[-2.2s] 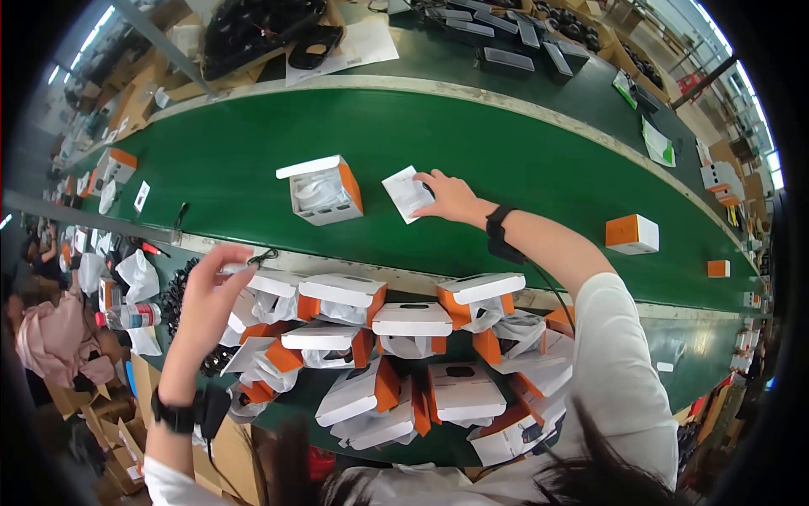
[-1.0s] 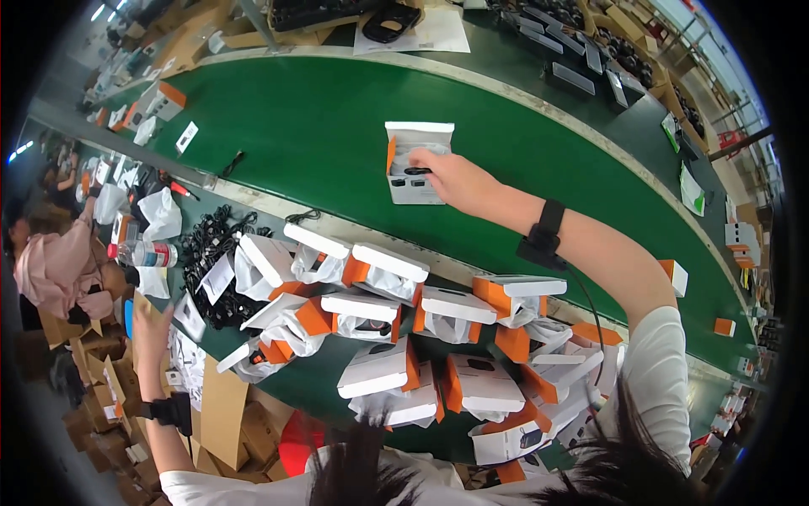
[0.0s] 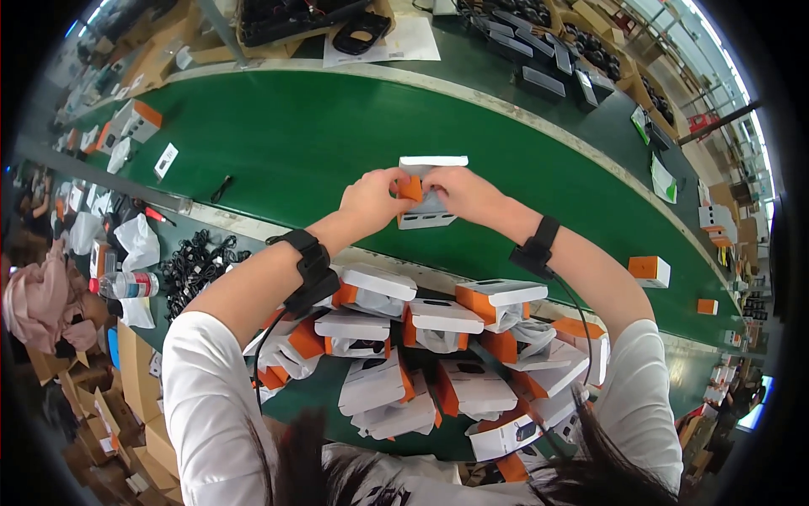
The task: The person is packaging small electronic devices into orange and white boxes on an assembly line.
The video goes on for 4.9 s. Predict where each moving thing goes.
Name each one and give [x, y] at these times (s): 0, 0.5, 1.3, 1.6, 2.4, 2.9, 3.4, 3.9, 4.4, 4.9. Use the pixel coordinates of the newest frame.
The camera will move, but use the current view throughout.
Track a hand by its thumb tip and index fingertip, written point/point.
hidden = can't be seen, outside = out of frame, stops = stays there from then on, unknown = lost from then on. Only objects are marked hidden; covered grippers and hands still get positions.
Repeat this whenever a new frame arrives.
orange and white product box: [427, 194] [443, 196] [470, 201] [488, 215] [507, 219] [515, 230] [521, 233] [530, 236] [533, 239] [555, 235]
left hand: [415, 206]/[403, 189] [421, 216]/[422, 198] [447, 206]/[451, 165] [459, 228]/[473, 206] [481, 235]/[497, 208] [477, 242]/[504, 221] [481, 244]/[514, 224] [490, 255]/[520, 232] [497, 273]/[518, 249] [456, 204]/[468, 184]
right hand: [436, 192]/[429, 189] [464, 200]/[450, 188] [482, 199]/[487, 166] [506, 201]/[503, 195] [505, 224]/[502, 214] [531, 237]/[517, 206] [528, 248]/[517, 226] [540, 252]/[529, 235] [541, 260]/[537, 249] [584, 260]/[578, 243]

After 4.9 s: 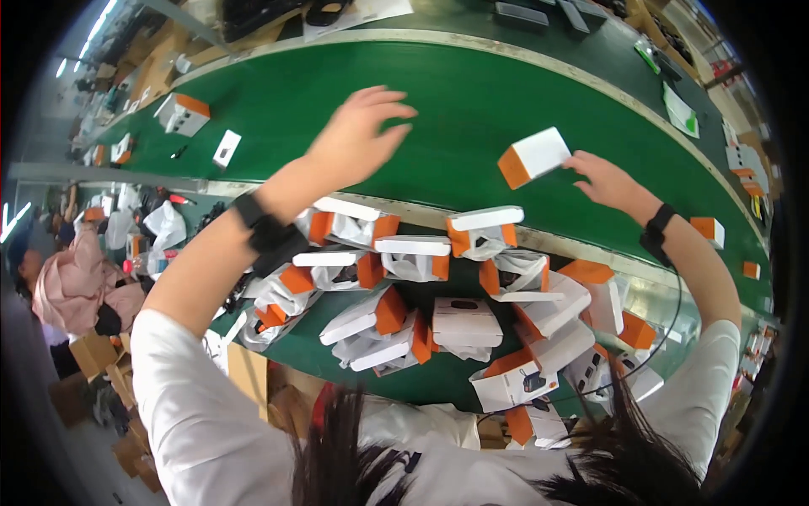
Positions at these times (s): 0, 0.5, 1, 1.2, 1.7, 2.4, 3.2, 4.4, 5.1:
orange and white product box: [533, 157] [542, 150] [600, 153] stops
orange and white product box: [183, 115] [183, 115] [183, 115] [183, 115] [183, 115] [183, 115] [183, 115] [218, 103] [236, 110]
white instruction leaflet: [226, 148] [226, 148] [226, 148] [226, 148] [254, 150] [179, 226] hidden hidden hidden
coiled black cable: [279, 199] [279, 199] [279, 199] [279, 199] [279, 199] [279, 199] [258, 214] hidden hidden
coiled black cable: [265, 169] [265, 169] [265, 169] [265, 169] [265, 169] [353, 174] [273, 214] [255, 83] [260, 95]
left hand: [400, 133]/[411, 113] [239, 215]/[244, 199] [216, 236]/[218, 224] [201, 216]/[201, 208] [262, 165]/[235, 153] [185, 241]/[186, 234] [202, 170]/[201, 164] [236, 109]/[235, 104] [265, 110]/[264, 113]
right hand: [581, 186]/[570, 167] [557, 166]/[546, 123] [602, 153]/[584, 116] [444, 130]/[428, 107] [348, 169]/[331, 156] [383, 173]/[379, 171] [282, 223]/[284, 217] [259, 89]/[255, 78] [281, 109]/[284, 108]

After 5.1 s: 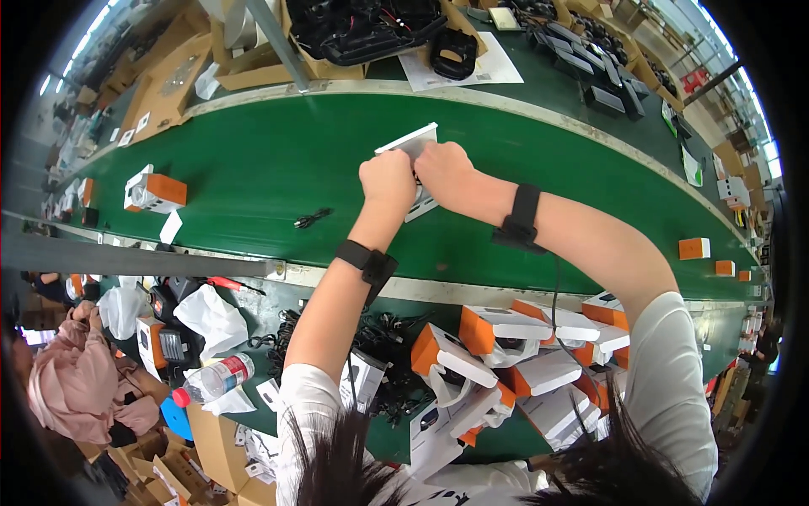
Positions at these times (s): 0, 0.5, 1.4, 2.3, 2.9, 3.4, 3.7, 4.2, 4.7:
orange and white product box: [415, 175] [422, 172] [457, 175] [510, 174] [540, 178] [561, 190] [576, 211] [586, 215] [590, 218]
coiled black cable: [397, 151] [414, 168] [446, 179] [493, 171] hidden hidden hidden hidden hidden
left hand: [401, 171]/[399, 175] [425, 194]/[417, 186] [441, 193]/[437, 185] [485, 197]/[478, 177] [506, 210]/[506, 185] [503, 213]/[503, 201] [505, 218]/[500, 201] [515, 235]/[520, 201] [524, 233]/[531, 221]
right hand: [432, 176]/[431, 174] [424, 186]/[423, 164] [464, 171]/[458, 175] [497, 185]/[493, 166] [519, 189]/[513, 174] [533, 162]/[522, 144] [544, 212]/[529, 193] [553, 221]/[545, 208] [560, 230]/[552, 222]

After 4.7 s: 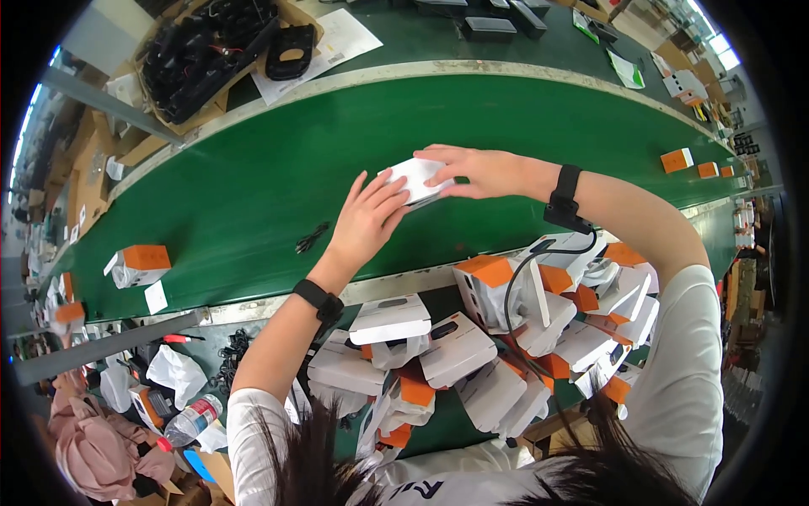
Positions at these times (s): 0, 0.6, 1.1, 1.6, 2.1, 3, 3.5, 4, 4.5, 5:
orange and white product box: [416, 182] [434, 180] [470, 201] [478, 223] stops
orange and white product box: [138, 266] [138, 266] [138, 266] [138, 266] [138, 266] [193, 213] [202, 213] [427, 401] [444, 369] [467, 373]
coiled black cable: [312, 237] [312, 237] [332, 223] [353, 209] [331, 232] [603, 276] [577, 241] [488, 398] [465, 335] [480, 335]
left hand: [403, 211]/[406, 195] [417, 217]/[421, 206] [415, 213]/[426, 195] [352, 234]/[334, 215] [312, 363]/[321, 352] [198, 226]/[156, 261] [198, 267]/[130, 258] outside [504, 447]/[484, 442] [476, 445]/[460, 445]
right hand: [448, 193]/[435, 187] [465, 188]/[454, 184] [458, 222]/[436, 206] [589, 250]/[533, 209] [541, 382]/[495, 285] [587, 397]/[588, 366] [513, 429]/[528, 387] outside/[552, 498] [501, 443]/[515, 422] [496, 427]/[501, 403]

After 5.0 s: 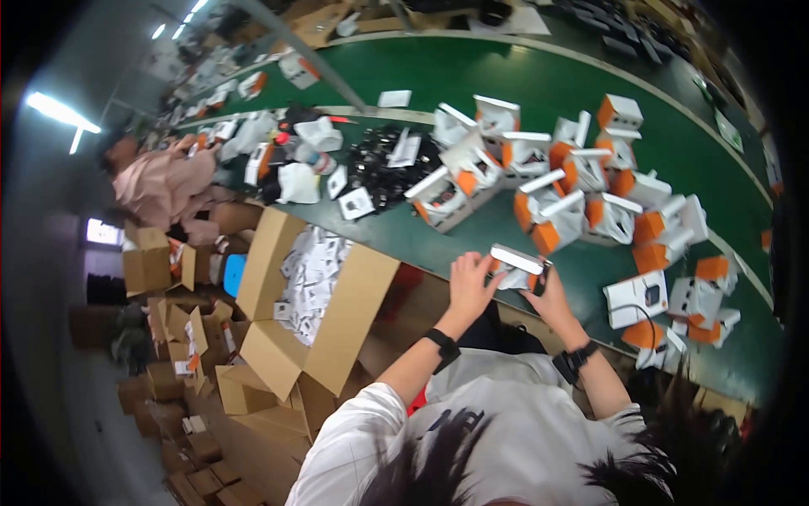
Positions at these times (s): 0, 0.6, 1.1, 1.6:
orange and white product box: [520, 269] [514, 268] [526, 263] [527, 251]
coiled black cable: [542, 277] [516, 282] [522, 275] [528, 244]
left hand: [502, 274]/[491, 260] [502, 277]/[499, 270] [514, 277]/[514, 259] [507, 250]/[506, 246]
right hand: [523, 293]/[539, 260] [525, 293]/[526, 277] [520, 279]/[525, 265] [527, 259]/[534, 246]

